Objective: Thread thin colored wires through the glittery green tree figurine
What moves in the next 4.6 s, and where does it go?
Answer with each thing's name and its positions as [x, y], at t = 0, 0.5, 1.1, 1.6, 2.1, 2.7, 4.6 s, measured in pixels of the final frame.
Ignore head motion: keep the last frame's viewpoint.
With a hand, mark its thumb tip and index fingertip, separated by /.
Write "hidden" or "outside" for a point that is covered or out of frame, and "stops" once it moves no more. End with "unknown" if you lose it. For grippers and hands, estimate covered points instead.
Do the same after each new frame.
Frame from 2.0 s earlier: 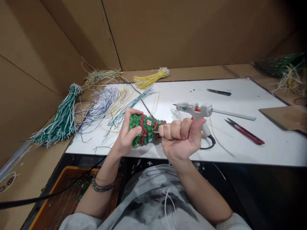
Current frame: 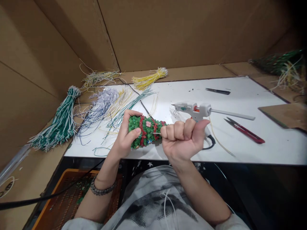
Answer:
wooden-handled awl: [177, 133] [177, 129] [173, 129] [178, 129] [182, 134] [178, 135] [173, 113]
right hand: [210, 115]/[186, 138] [200, 106]/[184, 132] [181, 115]/[171, 139] [205, 106]/[188, 133] [196, 116]/[179, 132] [201, 117]/[189, 143] [166, 81]/[173, 119]

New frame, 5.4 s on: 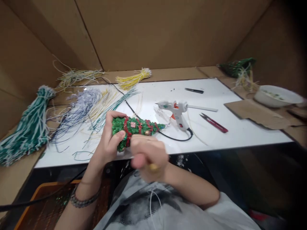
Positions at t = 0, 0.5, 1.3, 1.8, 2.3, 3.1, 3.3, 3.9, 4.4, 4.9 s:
glittery green tree figurine: [132, 130] [135, 131] [136, 131] [129, 122] [124, 113] [123, 115] [123, 116] [120, 119] [130, 122] [130, 121]
wooden-handled awl: [150, 164] [233, 167] hidden hidden [206, 106] stops
yellow and white wire pair: [194, 133] [194, 133] [205, 123] [210, 119] [200, 120] [171, 123] [198, 121] [218, 117] [219, 112] [195, 109]
left hand: [126, 130]/[126, 116] [126, 129]/[126, 116] [131, 127]/[125, 137] [105, 118]/[113, 121] [86, 125]/[104, 110] [91, 135]/[96, 116] [92, 136]/[95, 118] [101, 135]/[112, 123] [110, 130]/[117, 120] [108, 129]/[115, 118]
right hand: [131, 162]/[139, 167] [238, 145]/[215, 172] [190, 113]/[192, 115] [209, 102]/[209, 104] unknown

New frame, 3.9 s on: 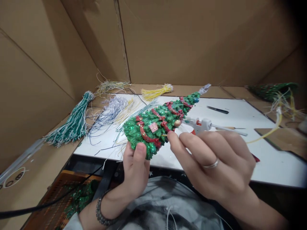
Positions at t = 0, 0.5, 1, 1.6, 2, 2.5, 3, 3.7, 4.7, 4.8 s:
glittery green tree figurine: [155, 127] [160, 131] [160, 131] [158, 129] [174, 129] [170, 132] [170, 135] [169, 138] [161, 141] [160, 141]
yellow and white wire pair: [252, 141] [251, 137] [228, 131] [199, 141] [201, 134] [212, 143] [214, 146] [207, 135] [242, 183] [223, 186]
left hand: [143, 137]/[146, 130] [145, 135]/[148, 127] [145, 133]/[146, 125] [143, 131]/[146, 125] [152, 138]/[157, 135] [168, 139]/[160, 125] [169, 143]/[168, 136] [172, 147]/[164, 131] unknown
right hand: [173, 143]/[170, 138] [175, 148]/[173, 146] [180, 148]/[171, 143] unknown

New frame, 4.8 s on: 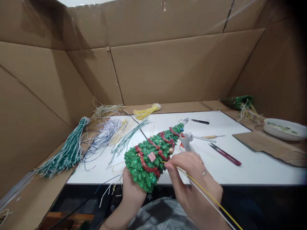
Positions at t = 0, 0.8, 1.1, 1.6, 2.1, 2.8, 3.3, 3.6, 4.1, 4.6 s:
glittery green tree figurine: [151, 157] [152, 156] [152, 159] [156, 161] [158, 157] [177, 149] [174, 151] [163, 153] [151, 155] [151, 155]
yellow and white wire pair: [201, 189] [210, 183] [218, 181] [200, 190] [184, 176] [194, 153] hidden hidden hidden hidden
left hand: [146, 160]/[143, 155] [156, 167]/[148, 160] [156, 166]/[149, 161] [159, 171]/[152, 157] [156, 160]/[152, 157] [153, 160]/[150, 160] [149, 186]/[155, 176] [159, 165]/[157, 159] [147, 156]/[146, 155] [151, 163]/[141, 151]
right hand: [169, 163]/[168, 167] [166, 159]/[166, 165] [163, 161]/[165, 162] [167, 166]/[166, 162] [168, 155]/[167, 145] [190, 143]/[179, 136] [188, 145]/[179, 137] [178, 144]/[171, 135] [165, 154]/[185, 125] [162, 158]/[155, 161]

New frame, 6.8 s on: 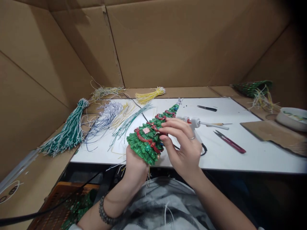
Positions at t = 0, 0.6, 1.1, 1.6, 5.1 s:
glittery green tree figurine: [151, 135] [153, 137] [151, 138] [149, 133] [141, 131]
left hand: [156, 139]/[150, 134] [146, 138]/[142, 133] [155, 144]/[145, 135] [154, 137]/[145, 132] [145, 136]/[136, 137]
right hand: [160, 133]/[160, 131] [161, 139]/[162, 144] [164, 142]/[164, 148] [199, 140]/[198, 148] [187, 129]/[195, 133]

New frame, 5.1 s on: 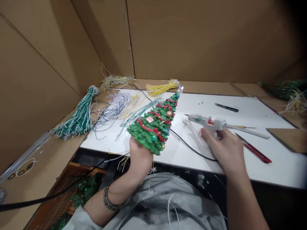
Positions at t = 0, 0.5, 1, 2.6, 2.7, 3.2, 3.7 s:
glittery green tree figurine: [154, 125] [161, 129] [163, 132] [173, 138] stops
white hot glue gun: [210, 125] [222, 131] stops
left hand: [159, 132]/[148, 131] [164, 140]/[159, 133] [166, 149]/[157, 135] [182, 154]/[169, 142] [183, 155]/[172, 142] [178, 155]/[175, 137] [172, 150]/[166, 138]
right hand: [203, 128]/[212, 134] [185, 139]/[185, 136] [186, 143]/[187, 146] [187, 146]/[205, 118] [188, 145]/[198, 116] [183, 140]/[196, 118] [183, 138]/[196, 120]

